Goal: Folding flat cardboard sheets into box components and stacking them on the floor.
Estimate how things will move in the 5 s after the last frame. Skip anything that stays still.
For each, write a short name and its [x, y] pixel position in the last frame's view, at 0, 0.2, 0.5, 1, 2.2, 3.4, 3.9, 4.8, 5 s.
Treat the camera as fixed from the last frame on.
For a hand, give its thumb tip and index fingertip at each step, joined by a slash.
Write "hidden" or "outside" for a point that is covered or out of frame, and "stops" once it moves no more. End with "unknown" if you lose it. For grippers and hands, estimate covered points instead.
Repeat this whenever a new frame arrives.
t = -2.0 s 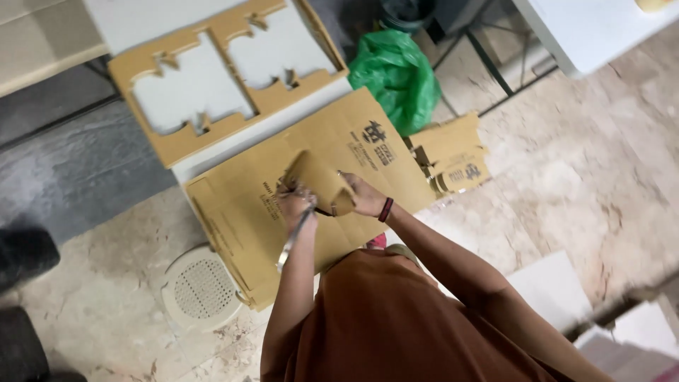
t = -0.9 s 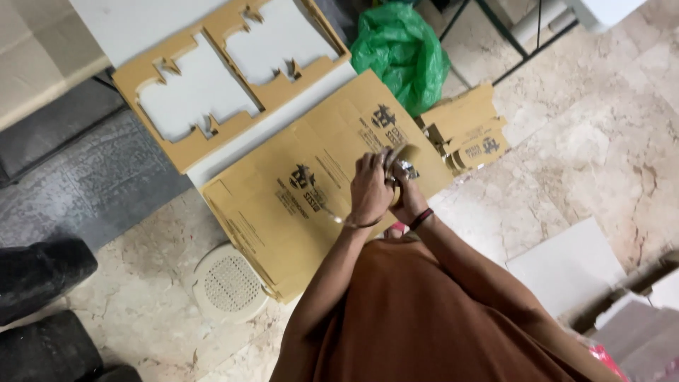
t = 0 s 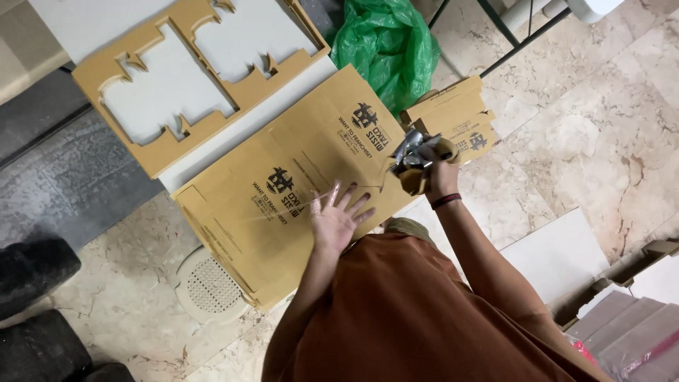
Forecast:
crumpled cardboard scrap: [421, 159] [408, 159] [413, 131] [425, 48] [375, 56] stops
printed die-cut cardboard sheet: [306, 183] [306, 183] [306, 183] [306, 183] [314, 179] [322, 173] [325, 166] [307, 185] [302, 185]
left hand: [310, 190]/[336, 180] [351, 148]/[354, 131] [417, 117]/[414, 104] [387, 101]/[379, 88] [253, 288]/[232, 296] [219, 265]/[211, 258] [248, 289]/[246, 283] [256, 277]/[235, 274] [255, 275]/[236, 273]
right hand: [417, 143]/[428, 141] [416, 134]/[425, 135] [419, 87]/[416, 100] [430, 6]/[444, 5] [419, 172]/[429, 168] [424, 175]/[428, 172] [422, 169]/[427, 169] [415, 163]/[428, 149] [403, 153]/[419, 136]

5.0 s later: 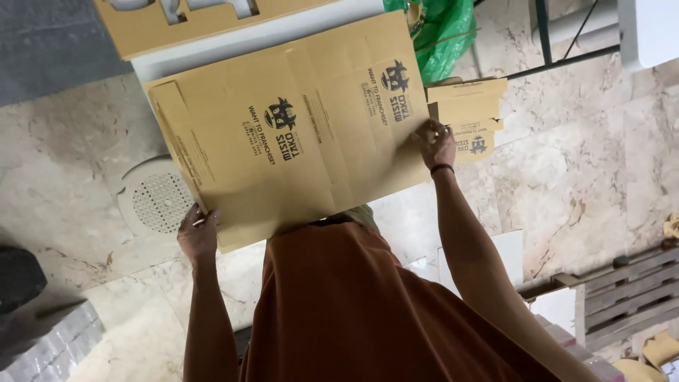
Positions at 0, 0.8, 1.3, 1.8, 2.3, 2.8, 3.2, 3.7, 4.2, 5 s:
printed die-cut cardboard sheet: [295, 129] [348, 118] [324, 142] [322, 141] [309, 132] [305, 136] [304, 137] [305, 137] [300, 138] [307, 138]
left hand: [220, 210]/[198, 202] [207, 228]/[180, 226] [221, 226]/[198, 223] [201, 181]/[173, 173] [191, 176]/[182, 169] [184, 182]/[173, 165] [198, 199]/[187, 184] [198, 199]/[181, 187] [200, 204]/[191, 196] [191, 94]/[175, 88]
right hand: [412, 135]/[433, 122] [475, 136]/[484, 114] [445, 150]/[439, 140] [440, 144]/[444, 126] [422, 138]/[429, 133] [430, 142]/[430, 137] [425, 138]/[430, 124] [424, 133]/[435, 127] [418, 142]/[424, 142] [422, 154]/[424, 151]

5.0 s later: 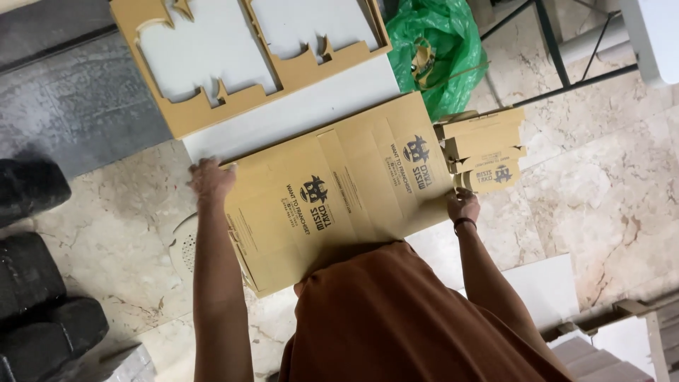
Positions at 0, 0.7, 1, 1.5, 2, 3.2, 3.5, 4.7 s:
left hand: [236, 162]/[223, 157] [233, 172]/[230, 168] [248, 175]/[229, 165] [249, 176]/[229, 166] [248, 176]/[230, 166] [247, 175]/[224, 161] [350, 171]/[323, 146] [402, 182]/[389, 143]
right hand: [451, 191]/[453, 188] [445, 189]/[447, 188] [444, 183]/[451, 188] [442, 183]/[455, 190] [445, 183]/[457, 189] [447, 190]/[441, 189] [439, 189]/[441, 193] [429, 188]/[444, 189]

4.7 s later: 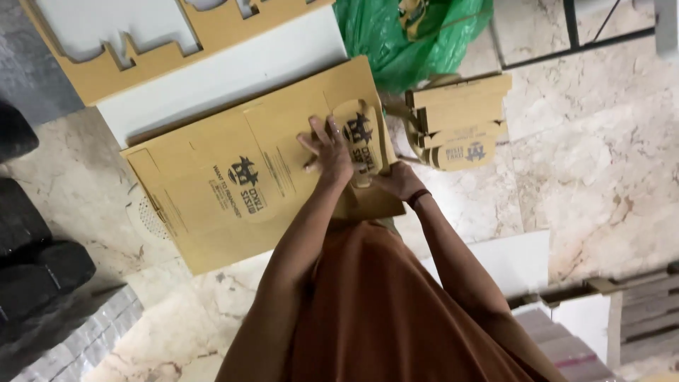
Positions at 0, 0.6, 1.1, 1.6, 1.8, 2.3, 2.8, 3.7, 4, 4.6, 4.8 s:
printed die-cut cardboard sheet: [274, 170] [272, 177] [265, 166] [278, 172] [274, 180] [210, 208] [205, 200] [223, 210] [287, 182] [294, 188] [293, 187]
left hand: [343, 170]/[329, 127] [352, 167]/[359, 136] [351, 160]/[357, 144] [350, 161]/[359, 130] [322, 161]/[312, 139] [244, 228]/[255, 212] [194, 217]/[203, 215] [217, 246]/[234, 212] [298, 196]/[292, 168] [247, 149]/[240, 121] [253, 152]/[246, 120]
right hand: [360, 184]/[383, 183] [336, 95]/[360, 117] [330, 102]/[345, 122] [376, 179]/[391, 190] [369, 193]/[390, 205] [240, 272]/[255, 270] [220, 197]/[215, 174] [284, 297]/[287, 238] [360, 215]/[363, 212] [361, 229]/[363, 232] [355, 233]/[358, 233]

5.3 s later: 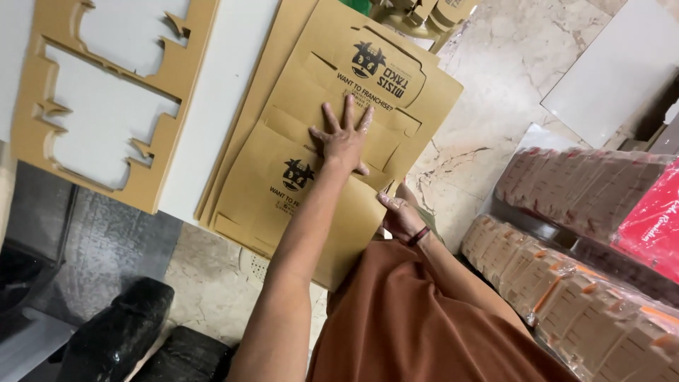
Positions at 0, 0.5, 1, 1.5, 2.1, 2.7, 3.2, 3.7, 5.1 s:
printed die-cut cardboard sheet: [337, 149] [334, 147] [338, 141] [338, 138] [336, 141] [335, 137] [327, 134] [337, 133] [334, 155]
left hand: [363, 175]/[370, 109] [367, 173]/[371, 108] [385, 173]/[394, 122] [383, 149]/[388, 103] [415, 126]/[385, 78] [403, 116]/[386, 75] [401, 120]/[386, 73] [387, 110]/[390, 80] [255, 174]/[236, 156]
right hand: [375, 195]/[375, 206] [380, 179]/[390, 193] [384, 170]/[395, 187] [402, 140]/[396, 152] [406, 142]/[406, 148] [408, 127]/[408, 136] [404, 122]/[405, 136] [417, 115]/[415, 120] [361, 232]/[370, 234]

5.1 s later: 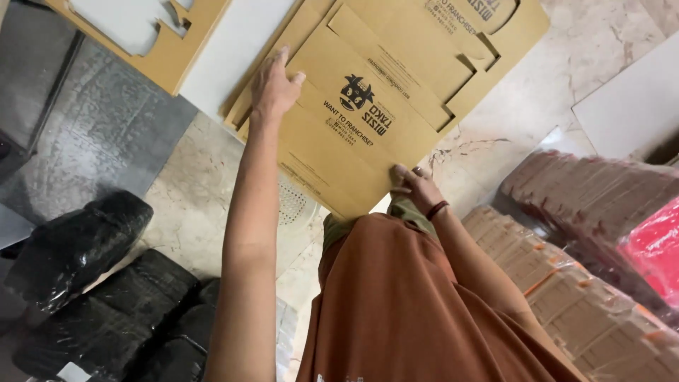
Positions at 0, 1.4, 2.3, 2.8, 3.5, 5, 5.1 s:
printed die-cut cardboard sheet: [393, 72] [371, 92] [384, 87] [389, 74] [395, 72] stops
left hand: [299, 71]/[282, 44] [347, 195]/[384, 167] [360, 187]/[382, 142] [360, 165]/[374, 136] [386, 154]/[398, 104] [398, 160]/[398, 100] [396, 160]/[397, 100]
right hand: [395, 166]/[400, 173] [357, 203]/[359, 206] [359, 200]/[362, 218] [392, 177]/[388, 180] [394, 150]/[391, 152] [401, 158]/[385, 166] [402, 159]/[384, 169]

